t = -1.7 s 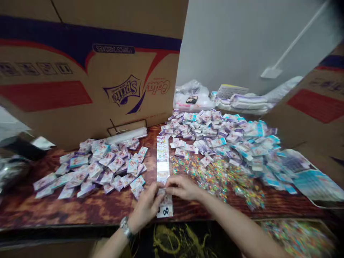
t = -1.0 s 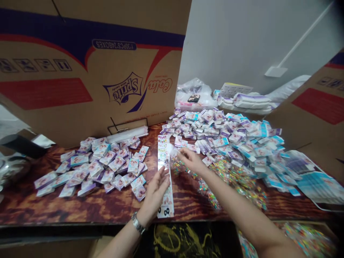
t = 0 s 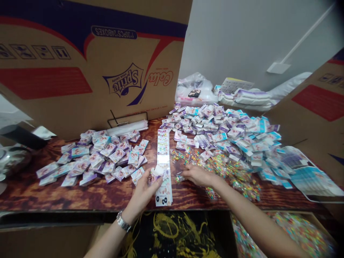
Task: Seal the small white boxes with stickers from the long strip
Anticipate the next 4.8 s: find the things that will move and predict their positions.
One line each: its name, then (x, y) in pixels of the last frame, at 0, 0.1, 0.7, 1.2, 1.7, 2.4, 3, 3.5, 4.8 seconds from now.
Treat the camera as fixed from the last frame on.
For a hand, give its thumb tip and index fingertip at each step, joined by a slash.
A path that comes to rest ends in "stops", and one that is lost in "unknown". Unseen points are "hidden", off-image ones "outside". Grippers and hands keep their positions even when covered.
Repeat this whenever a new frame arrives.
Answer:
small white and purple box: (156, 176) (156, 180) (162, 181) (161, 185) (158, 185) (162, 184) (163, 182) (164, 181) (159, 182)
colorful sticker strip: (175, 177) (175, 177) (173, 175) (169, 174) (169, 177) hidden hidden hidden hidden
small clear packet of colorful candy: (178, 178) (178, 177) (171, 176) (164, 179) (163, 181) hidden hidden hidden hidden
left hand: (162, 177)/(161, 168) (166, 183)/(162, 170) (162, 189)/(161, 172) (165, 193)/(165, 175) (166, 191)/(165, 175) (158, 193)/(164, 174) (158, 188)/(161, 171) (161, 192)/(166, 180) (160, 185)/(157, 165)
right hand: (186, 177)/(184, 179) (187, 175)/(179, 175) (180, 177)/(175, 175) (172, 188)/(171, 186) (171, 191)/(172, 190) (167, 182)/(165, 180) (171, 185)/(166, 181) (168, 181)/(166, 172) (164, 190)/(159, 174)

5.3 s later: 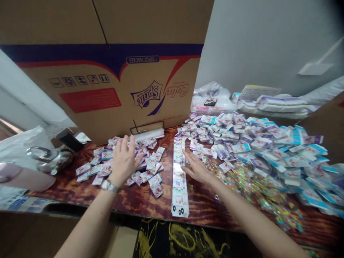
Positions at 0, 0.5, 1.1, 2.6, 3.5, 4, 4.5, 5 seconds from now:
colorful sticker strip: (180, 173) (180, 173) (180, 178) (179, 189) (193, 166) (194, 188) (196, 191) (206, 188)
left hand: (144, 153)/(134, 137) (184, 202)/(186, 188) (175, 181)/(184, 185) (179, 191)/(184, 187) (183, 194)/(185, 188) (184, 197)/(186, 192) (184, 200)/(186, 195) (186, 203)/(188, 197)
right hand: (182, 166)/(181, 151) (178, 172)/(175, 161) (186, 173)/(181, 169) (181, 190)/(180, 180) (195, 165)/(191, 162) (197, 187)/(192, 181) (199, 192)/(195, 188) (206, 189)/(208, 189)

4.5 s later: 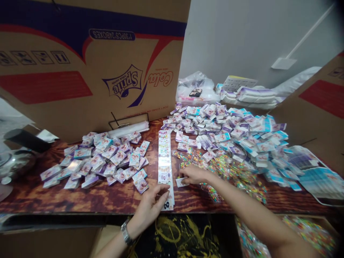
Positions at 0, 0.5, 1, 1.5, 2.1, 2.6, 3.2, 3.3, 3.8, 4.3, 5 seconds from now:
small white and purple box: (183, 146) (183, 146) (183, 146) (183, 138) (180, 135) (170, 172) (171, 172) (172, 173) (172, 172) (170, 173) (168, 172)
colorful sticker strip: (181, 182) (189, 179) (186, 185) (186, 180) (198, 165) (183, 166) hidden hidden hidden hidden hidden
small clear packet of colorful candy: hidden hidden hidden hidden (196, 163) (176, 170) hidden hidden hidden hidden hidden
left hand: (168, 193)/(170, 188) (170, 196)/(172, 190) (175, 191)/(179, 187) (188, 150)/(188, 145) (182, 147)/(186, 139) (170, 178)/(174, 165) (168, 179)/(172, 163) (169, 180)/(172, 164) (168, 179)/(172, 164) (167, 182)/(170, 164) (163, 180)/(168, 168)
right hand: (184, 182)/(181, 179) (191, 179)/(192, 179) (188, 185)/(189, 185) (190, 183)/(190, 184) (201, 166)/(198, 166) (185, 178)/(177, 176) (179, 172)/(176, 171) (178, 171)/(176, 167) (176, 174)/(176, 167) (177, 178)/(171, 175) (171, 172)/(170, 165)

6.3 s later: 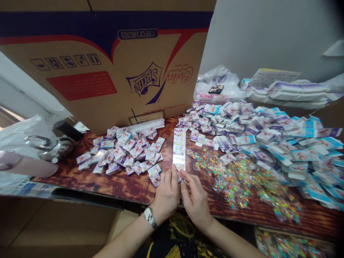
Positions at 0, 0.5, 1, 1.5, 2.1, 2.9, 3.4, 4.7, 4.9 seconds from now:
colorful sticker strip: (179, 162) (179, 162) (179, 162) (169, 184) (176, 180) (182, 176) (182, 174) (192, 170) (192, 172)
left hand: (178, 184)/(176, 167) (151, 146)/(146, 132) (182, 192)/(185, 181) (171, 167)/(176, 170) (178, 191)/(180, 178) (176, 184)/(178, 172) (176, 179)/(177, 173) (189, 171)/(190, 169) (187, 171)/(189, 170)
right hand: (185, 184)/(180, 173) (180, 164)/(178, 146) (180, 161)/(176, 158) (187, 201)/(174, 197) (182, 193)/(172, 185) (181, 182)/(182, 184) (180, 180)/(178, 179) (194, 170)/(190, 169) (192, 171)/(188, 167)

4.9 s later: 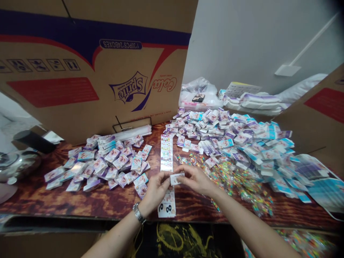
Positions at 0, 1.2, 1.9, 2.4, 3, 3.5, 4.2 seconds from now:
small white and purple box: (181, 141) (180, 141) (157, 186) (154, 196) (159, 196) (160, 196) (163, 193)
colorful sticker strip: (177, 179) hidden (169, 184) (161, 190) hidden hidden hidden
left hand: (174, 178)/(176, 177) (171, 183)/(172, 179) (165, 189)/(159, 173) (160, 200)/(158, 184) (160, 197)/(161, 181) (158, 196)/(162, 178) (163, 200)/(165, 190)
right hand: (178, 178)/(174, 173) (180, 141)/(182, 143) (171, 181)/(170, 182) (171, 197)/(163, 194) (166, 190)/(161, 184) (166, 192)/(163, 189) (164, 195)/(163, 178)

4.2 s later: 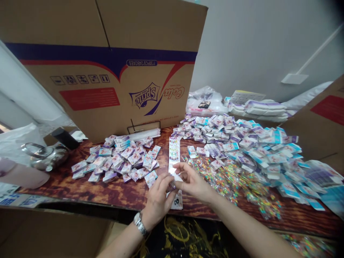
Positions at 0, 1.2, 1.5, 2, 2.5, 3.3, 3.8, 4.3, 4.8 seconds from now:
small white and purple box: (174, 179) (171, 181) (171, 182) (172, 181) (167, 181) hidden hidden hidden hidden
left hand: (173, 188)/(175, 179) (169, 186)/(169, 171) (169, 184)/(168, 168) (170, 186)/(168, 169) (165, 183)/(164, 166) (179, 200)/(181, 185) (172, 188)/(175, 178) (163, 196)/(167, 190) (129, 175)/(133, 166)
right hand: (174, 183)/(173, 169) (175, 180)/(173, 177) (177, 182)/(170, 176) (177, 183)/(175, 173) (172, 180)/(169, 169) (174, 168)/(172, 155) (171, 165)/(169, 159) (114, 144)/(120, 136) (116, 140)/(116, 137)

